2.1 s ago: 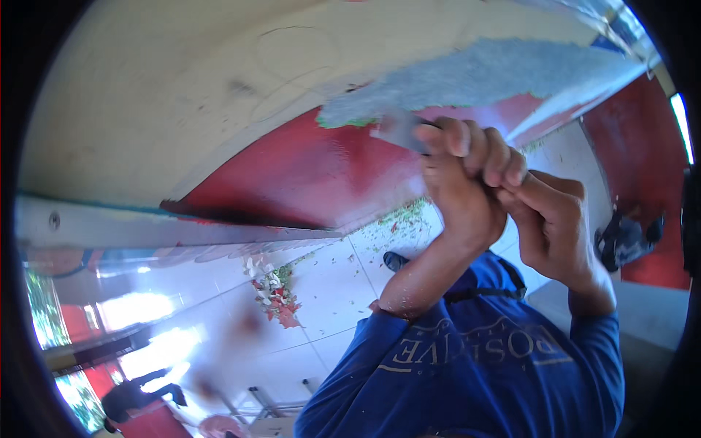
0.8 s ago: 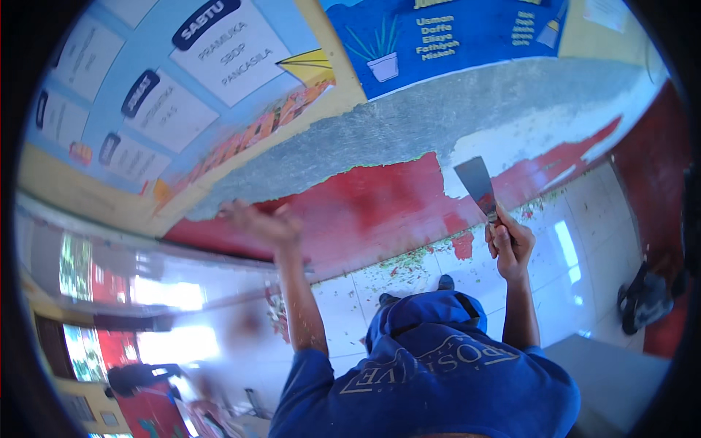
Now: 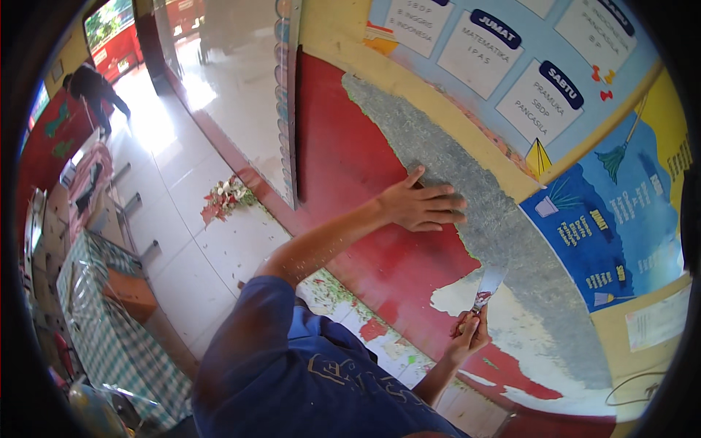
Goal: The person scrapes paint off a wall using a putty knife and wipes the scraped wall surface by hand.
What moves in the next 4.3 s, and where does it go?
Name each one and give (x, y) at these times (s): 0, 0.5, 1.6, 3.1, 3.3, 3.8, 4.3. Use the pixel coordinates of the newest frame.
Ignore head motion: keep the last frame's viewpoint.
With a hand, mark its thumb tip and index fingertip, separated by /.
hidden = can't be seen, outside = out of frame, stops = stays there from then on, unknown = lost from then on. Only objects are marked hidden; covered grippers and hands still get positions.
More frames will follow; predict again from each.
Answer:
metal putty knife with red handle: (483, 297) (476, 299) (373, 125) (382, 131) (379, 132) (374, 123) (379, 126)
left hand: (440, 223)/(460, 200) (415, 165)/(396, 130) (366, 106)/(379, 115) (370, 112)/(381, 121) (369, 107)/(380, 117) (363, 103)/(377, 113) (368, 102)/(379, 111)
right hand: (478, 317)/(485, 298) (470, 317)/(476, 298) (377, 164)/(374, 139) (373, 173)/(382, 159) (371, 172)/(380, 158) (370, 160)/(371, 143) (375, 164)/(382, 149)

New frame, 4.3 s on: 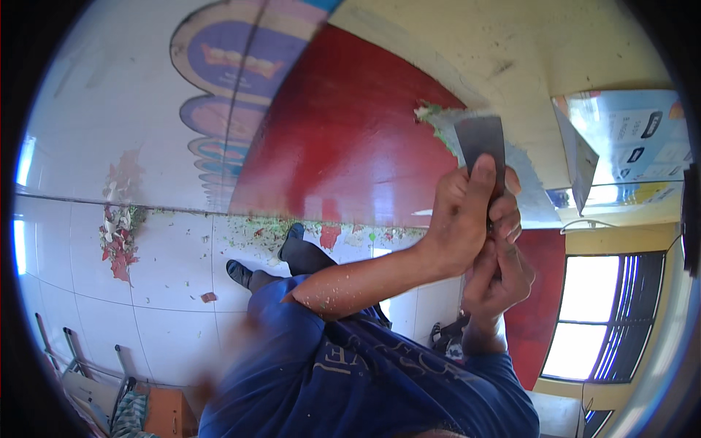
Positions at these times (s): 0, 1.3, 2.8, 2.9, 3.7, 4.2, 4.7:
metal putty knife with red handle: (490, 186) (424, 186) (425, 168) (417, 163) (382, 160) (389, 154) (402, 162)
left hand: (483, 154)/(513, 188) (379, 184)/(422, 167) (405, 133)/(438, 167) (397, 133)/(429, 168) (366, 119)/(394, 156) (378, 130)/(419, 169) (394, 132)/(433, 170)
right hand: (490, 235)/(491, 213) (444, 233)/(445, 206) (425, 233)/(429, 218) (413, 241)/(423, 220) (391, 238)/(395, 227) (394, 238)/(398, 223) (401, 245)/(409, 224)

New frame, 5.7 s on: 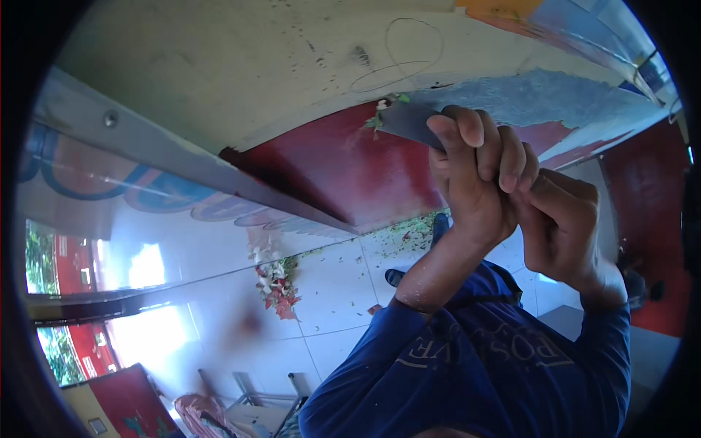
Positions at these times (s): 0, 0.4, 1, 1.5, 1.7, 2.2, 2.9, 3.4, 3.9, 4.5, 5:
metal putty knife with red handle: (455, 137) (473, 135) (544, 170) (566, 185) (566, 169) (565, 175) (521, 164) (457, 134) (471, 146) (453, 151) (452, 161)
left hand: (435, 130)/(485, 143) (431, 150)/(488, 158) (410, 135)/(343, 110) (409, 154)/(417, 141) (389, 131)/(401, 125) (438, 167)/(429, 159) (500, 154)/(531, 130) (399, 109)/(435, 99) (428, 108)/(473, 107) (401, 114)/(447, 113) (400, 124)/(440, 125)
right hand: (529, 196)/(520, 190) (525, 189)/(516, 180) (560, 203)/(559, 172) (571, 208)/(577, 186) (576, 195)/(576, 173) (573, 189)/(570, 173) (549, 178)/(533, 155) (512, 165)/(489, 138) (530, 193)/(516, 164) (528, 190)/(508, 156) (524, 206)/(500, 175)

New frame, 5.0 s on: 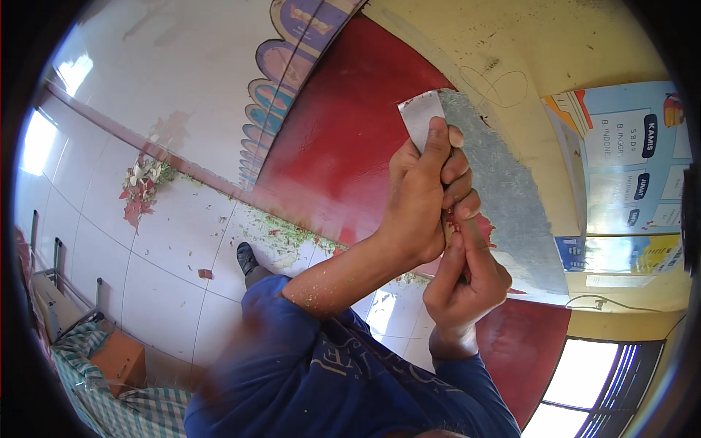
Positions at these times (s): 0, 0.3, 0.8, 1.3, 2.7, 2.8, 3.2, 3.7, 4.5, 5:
metal putty knife with red handle: (440, 170) (441, 165) (434, 148) (413, 141) (444, 174) (437, 152) (431, 165) (390, 132) (398, 126) (423, 157)
left hand: (436, 118)/(456, 143) (439, 116)/(460, 144) (423, 92)/(451, 118) (415, 102)/(439, 125) (424, 128)/(449, 145) (406, 106)/(432, 122) (401, 126)/(431, 150) (342, 86)/(369, 109) (362, 79)/(391, 97) (401, 105)/(429, 132)
right hand: (461, 240)/(462, 206) (464, 237)/(465, 206) (464, 227)/(463, 193) (447, 220)/(447, 188) (442, 250)/(457, 224) (440, 236)/(452, 209) (433, 256)/(448, 224) (404, 220)/(423, 191) (408, 216)/(423, 190) (418, 237)/(432, 212)

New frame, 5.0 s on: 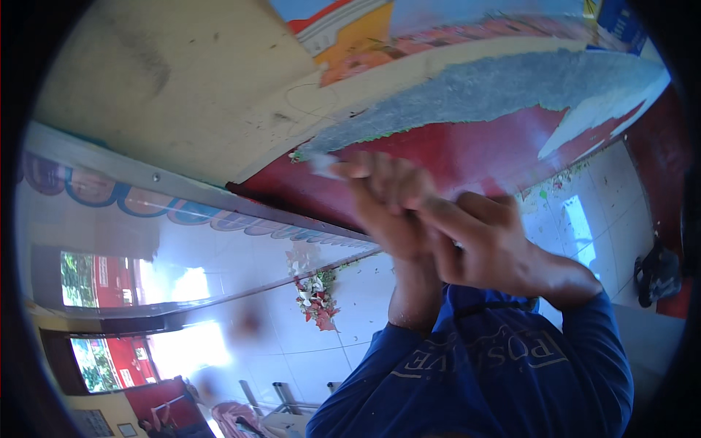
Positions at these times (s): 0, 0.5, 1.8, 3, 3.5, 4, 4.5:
metal putty knife with red handle: (370, 181) (384, 186) (593, 128) (596, 102) (614, 127) (619, 141) (561, 119)
left hand: (326, 167)/(347, 169) (310, 187)/(342, 154) (496, 135)/(494, 109) (497, 83)/(454, 51) (557, 120)/(575, 103) (540, 149)/(534, 131) (552, 116)/(571, 119)
right hand: (438, 225)/(419, 204) (453, 208)/(428, 184) (612, 148)/(600, 135) (612, 124)/(601, 110) (628, 151)/(619, 136) (629, 164)/(623, 151) (585, 145)/(581, 131)

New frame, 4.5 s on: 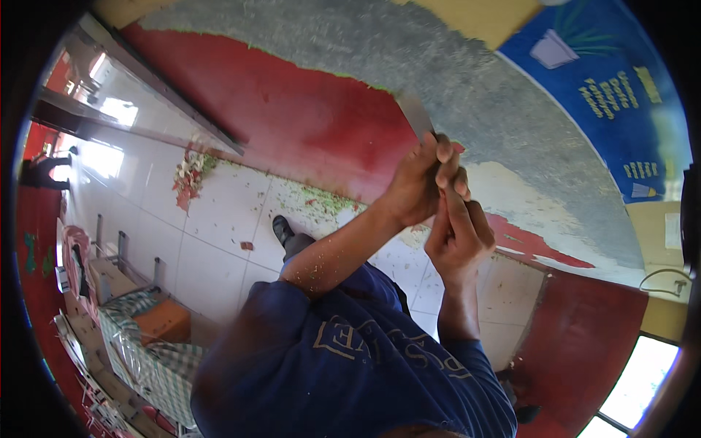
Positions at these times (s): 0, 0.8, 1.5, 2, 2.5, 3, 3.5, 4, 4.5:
metal putty knife with red handle: (433, 146) (437, 142) (459, 139) (450, 142) (440, 144) (433, 138) (439, 136) (447, 146) (440, 133)
left hand: (421, 132)/(445, 155) (418, 124)/(451, 154) (421, 114)/(464, 150) (412, 112)/(454, 149) (410, 117)/(450, 156) (398, 108)/(441, 146) (410, 107)/(448, 152) (419, 102)/(460, 132) (414, 99)/(448, 120)
right hand: (449, 202)/(452, 180) (454, 199)/(454, 184) (476, 200)/(472, 184) (463, 204)/(457, 182) (462, 212)/(457, 190) (455, 207)/(446, 186) (456, 208)/(452, 186) (460, 211)/(462, 183) (459, 210)/(460, 179)

